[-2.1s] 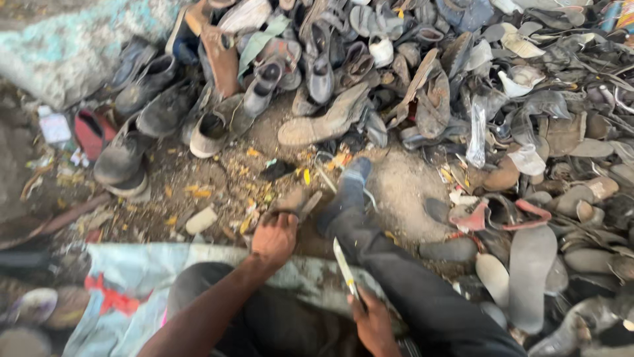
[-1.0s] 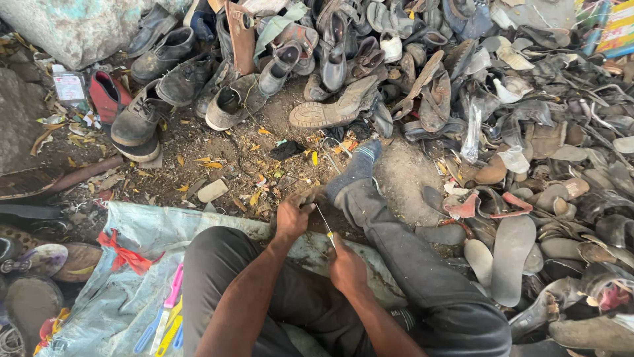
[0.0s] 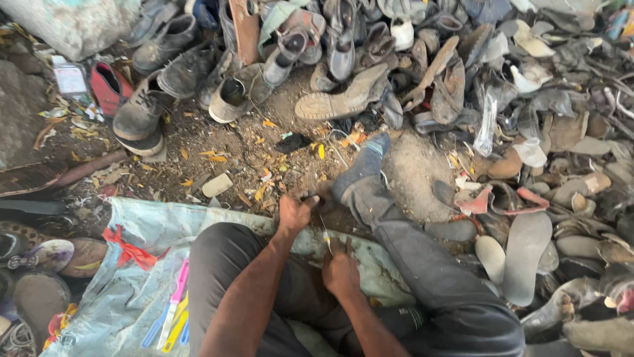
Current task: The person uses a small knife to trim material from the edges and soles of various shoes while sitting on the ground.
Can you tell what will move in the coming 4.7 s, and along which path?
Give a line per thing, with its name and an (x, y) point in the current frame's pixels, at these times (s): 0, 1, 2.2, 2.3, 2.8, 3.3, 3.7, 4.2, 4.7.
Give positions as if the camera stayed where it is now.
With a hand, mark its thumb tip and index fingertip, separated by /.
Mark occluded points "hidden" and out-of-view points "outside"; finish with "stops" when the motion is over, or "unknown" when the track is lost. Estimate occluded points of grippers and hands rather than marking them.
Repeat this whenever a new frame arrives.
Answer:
small knife with yellow handle: (326, 236) (317, 234) (316, 252) (318, 252) (342, 240) (342, 249) (340, 258) (340, 257) (335, 249)
brown shoe with brown sole: (312, 196) (312, 198) (320, 204) (322, 203) (325, 200) (326, 205) (324, 204) (331, 211) (335, 217)
left hand: (316, 199)/(310, 200) (317, 201)/(312, 201) (316, 223)/(311, 219) (317, 226)/(315, 220) (338, 224)/(330, 219) (338, 218)/(333, 221) (338, 215)/(335, 215) (336, 211)/(337, 211) (337, 211)/(342, 206)
right hand: (328, 255)/(330, 239) (318, 241)/(315, 243) (316, 261)/(313, 256) (319, 262)/(317, 257) (340, 245)/(339, 241) (343, 259)/(343, 260) (338, 268)/(340, 263) (334, 272)/(337, 267) (330, 255)/(326, 255)

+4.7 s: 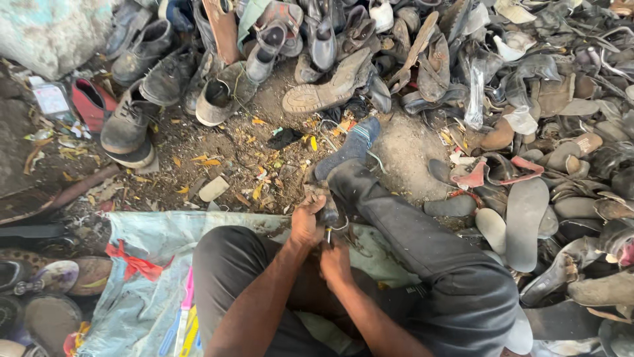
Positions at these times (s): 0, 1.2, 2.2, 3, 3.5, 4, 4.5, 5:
small knife with yellow handle: (329, 235) (338, 224) (328, 240) (323, 251) (328, 238) (328, 237) (320, 254) (327, 271)
brown shoe with brown sole: (324, 204) (295, 210) (296, 210) (294, 207) (311, 202) (314, 202) (315, 202) (327, 210)
left hand: (325, 198)/(330, 192) (332, 202)/(328, 195) (322, 194)/(318, 195) (315, 187)/(314, 189) (312, 221)/(311, 213) (320, 217)/(317, 214) (324, 214)/(319, 210) (332, 212)/(332, 214)
right hand: (324, 242)/(321, 242) (337, 242)/(338, 233) (328, 248)/(329, 246) (324, 263)/(326, 257) (332, 249)/(331, 242) (328, 248)/(328, 244) (318, 265)/(319, 267) (324, 284)/(325, 285)

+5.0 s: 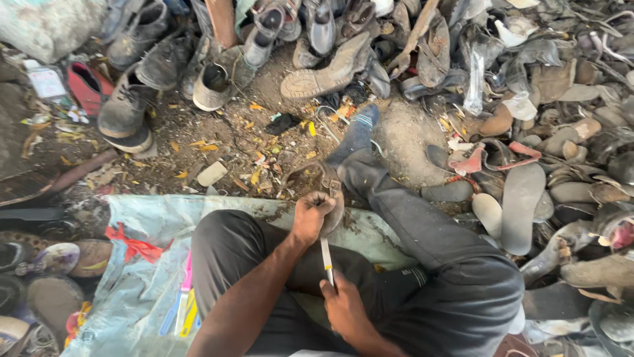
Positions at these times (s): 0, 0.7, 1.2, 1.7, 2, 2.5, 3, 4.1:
small knife with yellow handle: (327, 262) (333, 248) (323, 205) (325, 220) (325, 237) (343, 254) (340, 230) (342, 220)
brown shoe with brown sole: (327, 200) (335, 208) (321, 213) (328, 209) stops
brown shoe upper with buckle strap: hidden hidden (289, 189) (288, 198) (301, 209) (257, 202) (296, 191) (477, 211)
left hand: (332, 203)/(332, 205) (322, 203)/(318, 202) (306, 219)/(297, 218) (302, 220)/(293, 221) (305, 229)/(298, 221) (280, 214)/(265, 199) (315, 204)/(302, 195) (466, 260)/(478, 212)
right hand: (324, 274)/(325, 275) (329, 261)/(336, 248) (334, 224)/(328, 211) (332, 233)/(333, 235) (336, 247)/(335, 246) (363, 269)/(355, 257) (348, 244)/(342, 241) (352, 240)/(354, 231)

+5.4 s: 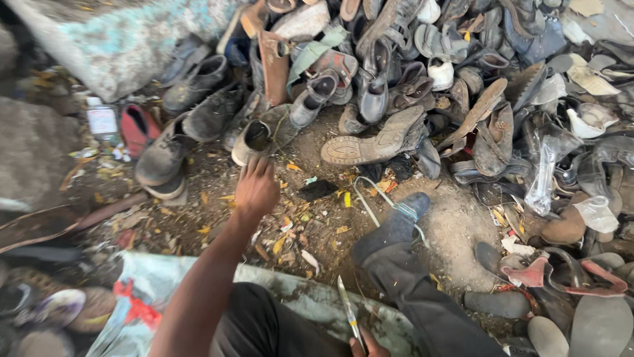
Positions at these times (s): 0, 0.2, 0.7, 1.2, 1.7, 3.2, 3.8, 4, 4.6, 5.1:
small knife with yellow handle: (350, 312) (350, 317) (360, 301) (363, 329) (350, 293) (344, 286) (346, 300) (346, 303) (335, 308) (342, 330)
olive sneaker with white sole: (263, 136) (263, 135) (312, 229) (339, 250) (341, 251) (340, 252) (340, 255) (342, 256) (341, 258) (344, 270)
left hand: (269, 182)/(264, 161) (265, 157)/(261, 146) (297, 265)/(298, 258) (329, 288)/(330, 279) (332, 289)/(334, 285) (336, 282)/(331, 278) (338, 282)/(334, 275) (340, 285)/(335, 279) (340, 286)/(337, 276) (353, 299)/(352, 292)
right hand: (352, 334)/(358, 313) (354, 332)/(358, 314) (361, 332)/(362, 322) outside/(374, 339) (355, 316)/(359, 293) (352, 315)/(353, 292) (346, 310)/(342, 310) (345, 311)/(340, 314) (333, 314)/(331, 315) (332, 345)/(331, 346)

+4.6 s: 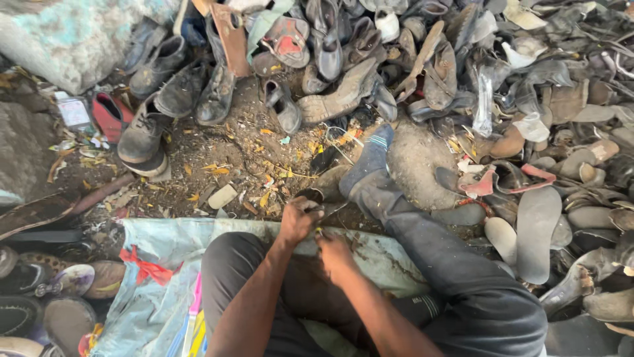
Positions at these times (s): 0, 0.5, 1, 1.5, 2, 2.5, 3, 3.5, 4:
small knife with yellow handle: (319, 233) (327, 246) (339, 275) (335, 276) (342, 278) (355, 271) (355, 238) (349, 238) (339, 244)
olive sneaker with white sole: (320, 193) (323, 200) (337, 209) (338, 207) (336, 212) (322, 212) (314, 198) stops
left hand: (321, 213)/(318, 207) (332, 219)/(331, 215) (347, 226)/(347, 223) (342, 223)/(341, 222) (315, 248)/(323, 238) (338, 256)/(343, 249) (348, 226)/(343, 220) (343, 215)/(341, 213) (330, 202)/(330, 203)
right hand: (318, 237)/(317, 240) (319, 258)/(319, 261) (334, 287)/(338, 278) (328, 288)/(334, 275) (337, 290)/(341, 275) (351, 285)/(349, 279) (353, 245)/(354, 236) (346, 251)/(347, 246) (336, 256)/(338, 257)

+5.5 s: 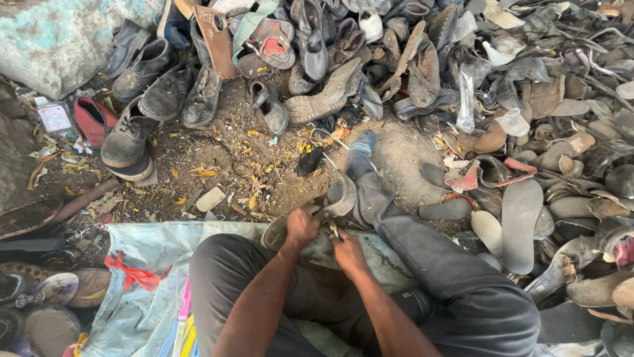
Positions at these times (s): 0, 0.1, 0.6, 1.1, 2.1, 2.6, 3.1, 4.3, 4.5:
small knife with yellow handle: (334, 229) (333, 229) (326, 250) (314, 255) (337, 236) (328, 245) (337, 260) (338, 273) (336, 277)
olive sneaker with white sole: (302, 218) (303, 216) (298, 217) (298, 212) (311, 207) (315, 203) (318, 210) (329, 222) (327, 223)
left hand: (325, 214)/(317, 207) (325, 212)/(317, 206) (322, 207)/(318, 203) (309, 197)/(307, 200) (329, 219)/(321, 224) (324, 212)/(319, 216) (328, 214)/(328, 224) (330, 219)/(333, 224) (329, 220)/(331, 223)
right hand: (331, 237)/(331, 236) (330, 240)/(332, 236) (326, 256)/(327, 248) (316, 265)/(319, 259) (333, 245)/(335, 240) (327, 260)/(329, 254) (334, 275)/(335, 278) (331, 282)/(336, 280) (328, 291)/(334, 288)

